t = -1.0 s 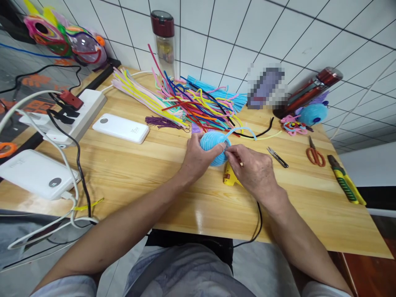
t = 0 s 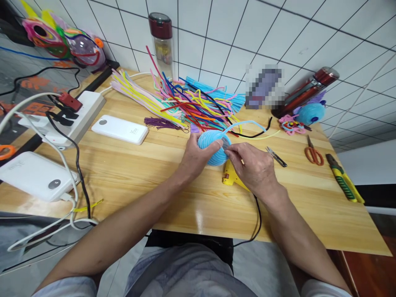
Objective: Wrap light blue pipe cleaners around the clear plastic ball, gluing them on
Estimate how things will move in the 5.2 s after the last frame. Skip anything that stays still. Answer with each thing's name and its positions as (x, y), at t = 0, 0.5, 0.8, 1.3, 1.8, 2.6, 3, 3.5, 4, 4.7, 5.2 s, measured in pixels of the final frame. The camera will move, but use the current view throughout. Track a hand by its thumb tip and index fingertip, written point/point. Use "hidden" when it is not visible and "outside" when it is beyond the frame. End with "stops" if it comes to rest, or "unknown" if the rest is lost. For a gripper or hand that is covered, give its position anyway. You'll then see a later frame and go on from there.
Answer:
clear plastic ball wrapped in light blue pipe cleaners: (214, 147) (214, 147) (214, 147) (218, 149) (223, 151) (223, 148) (223, 146) (217, 138) (220, 140) (222, 144) (222, 144)
yellow hot glue gun: (233, 176) (233, 176) (233, 176) (233, 176) (233, 176) (233, 176) (234, 176) (253, 173) (285, 158) (269, 156) (267, 157)
light blue pipe cleaner: (245, 122) (244, 124) (244, 123) (233, 143) (239, 143) (267, 116) (259, 124) (265, 105) (267, 114) (271, 115) (270, 118)
left hand: (221, 141)/(207, 137) (220, 142)/(206, 136) (221, 142)/(206, 136) (225, 147)/(213, 137) (230, 154)/(217, 137) (229, 150)/(216, 133) (223, 143)/(217, 134) (217, 138)/(209, 127) (221, 141)/(213, 128) (226, 145)/(216, 130) (227, 146)/(217, 132)
right hand: (227, 150)/(226, 152) (227, 150)/(227, 153) (227, 151)/(226, 153) (235, 144)/(232, 137) (237, 143)/(232, 146) (244, 144)/(243, 125) (237, 181)/(240, 169) (256, 185)/(249, 176) (279, 173)/(262, 159) (266, 170)/(249, 167) (263, 169)/(254, 176)

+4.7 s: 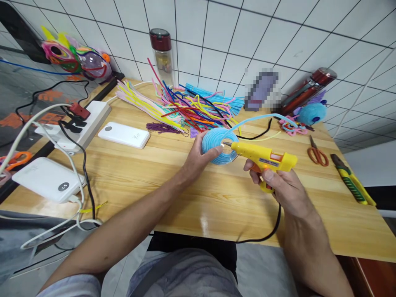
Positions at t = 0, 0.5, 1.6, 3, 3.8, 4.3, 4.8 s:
clear plastic ball wrapped in light blue pipe cleaners: (220, 146) (220, 146) (221, 154) stops
yellow hot glue gun: (264, 157) (263, 158) (269, 157) (258, 157) (255, 156) (255, 156) (259, 154)
light blue pipe cleaner: (265, 116) (264, 119) (254, 141) (268, 134) (263, 133) (258, 134) (241, 125)
left hand: (223, 147)/(214, 133) (224, 147)/(215, 134) (223, 155)/(218, 137) (222, 153)/(224, 142) (222, 154)/(224, 143) (222, 154)/(226, 142) (221, 144)/(228, 140)
right hand: (263, 170)/(246, 168) (259, 170)/(252, 177) (269, 167)/(255, 170) (257, 164)/(245, 169) (255, 165)/(243, 169) (255, 164)/(243, 169) (258, 162)/(245, 167)

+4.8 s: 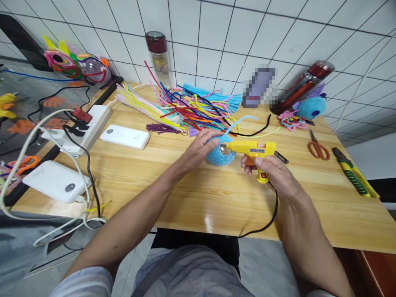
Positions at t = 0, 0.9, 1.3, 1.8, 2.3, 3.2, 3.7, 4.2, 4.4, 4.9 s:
light blue pipe cleaner: (237, 122) (253, 124) (276, 114) (287, 81) (288, 93) (288, 90) (288, 85) (289, 83) (289, 87) (286, 87)
left hand: (218, 141)/(225, 137) (225, 135)/(224, 141) (227, 137)/(221, 144) (221, 135)/(216, 141) stops
right hand: (254, 157)/(243, 163) (252, 159)/(242, 165) (251, 159)/(242, 166) (252, 161)/(245, 171) (251, 161)/(244, 170) (254, 160)/(248, 171) stops

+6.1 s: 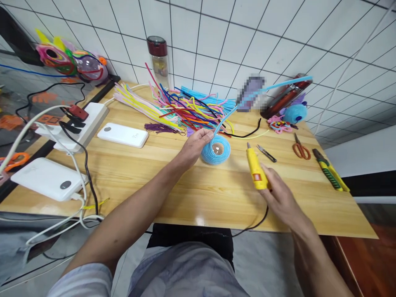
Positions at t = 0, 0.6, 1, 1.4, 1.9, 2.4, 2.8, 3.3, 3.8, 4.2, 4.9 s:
yellow hot glue gun: (256, 169) (245, 177) stops
light blue pipe cleaner: (257, 93) (255, 99) (259, 112) (264, 132) (253, 130) (231, 144) (235, 148) stops
left hand: (215, 132)/(212, 137) (218, 133)/(213, 139) (222, 138)/(219, 141) (220, 173)/(222, 141) (220, 170)/(222, 141) (218, 168)/(223, 142) (218, 168)/(223, 142) (219, 168)/(222, 141) (224, 161)/(221, 141) (225, 160)/(222, 141) (224, 157)/(221, 141)
right hand: (255, 183)/(252, 166) (242, 159)/(242, 145) (226, 131)/(228, 128) (232, 137)/(234, 137) (229, 144)/(233, 144) (227, 147)/(223, 144) (227, 151)/(228, 151) (225, 152)/(228, 155) (225, 152)/(227, 155) (224, 151)/(227, 155) (227, 152)/(227, 149)

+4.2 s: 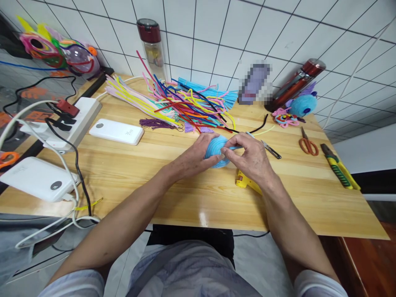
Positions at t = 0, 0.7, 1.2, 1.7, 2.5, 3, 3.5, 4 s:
left hand: (224, 158)/(222, 137) (224, 155)/(220, 137) (223, 154)/(221, 137) (224, 155)/(220, 137) (218, 148)/(217, 137) (218, 149)/(212, 139) (217, 149)/(210, 139) (217, 148)/(208, 139)
right hand: (224, 149)/(227, 153) (227, 149)/(228, 146) (228, 146)/(226, 138) (230, 145)/(230, 149) (228, 146)/(228, 150) (226, 147)/(227, 151) (225, 145)/(225, 145) (251, 133)/(252, 129)

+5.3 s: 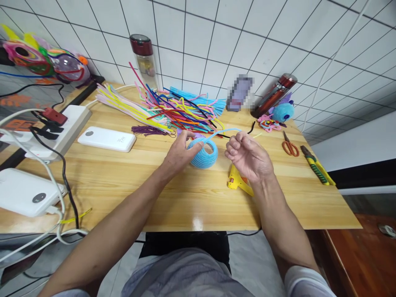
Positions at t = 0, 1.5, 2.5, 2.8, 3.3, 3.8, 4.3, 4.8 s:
clear plastic ball wrapped in light blue pipe cleaners: (203, 153) (202, 139) stops
left hand: (201, 142)/(195, 138) (216, 209)/(221, 226) (226, 179)/(225, 183) (227, 182)/(232, 183) (214, 164)/(217, 171) (222, 161)/(219, 166) (221, 163)/(220, 169) (220, 166)/(221, 172)
right hand: (241, 138)/(240, 142) (229, 213)/(232, 200) (260, 195)/(253, 185) (241, 192)/(237, 183) (229, 172)/(223, 162) (224, 166)/(219, 158) (224, 168)/(218, 161) (225, 172)/(220, 165)

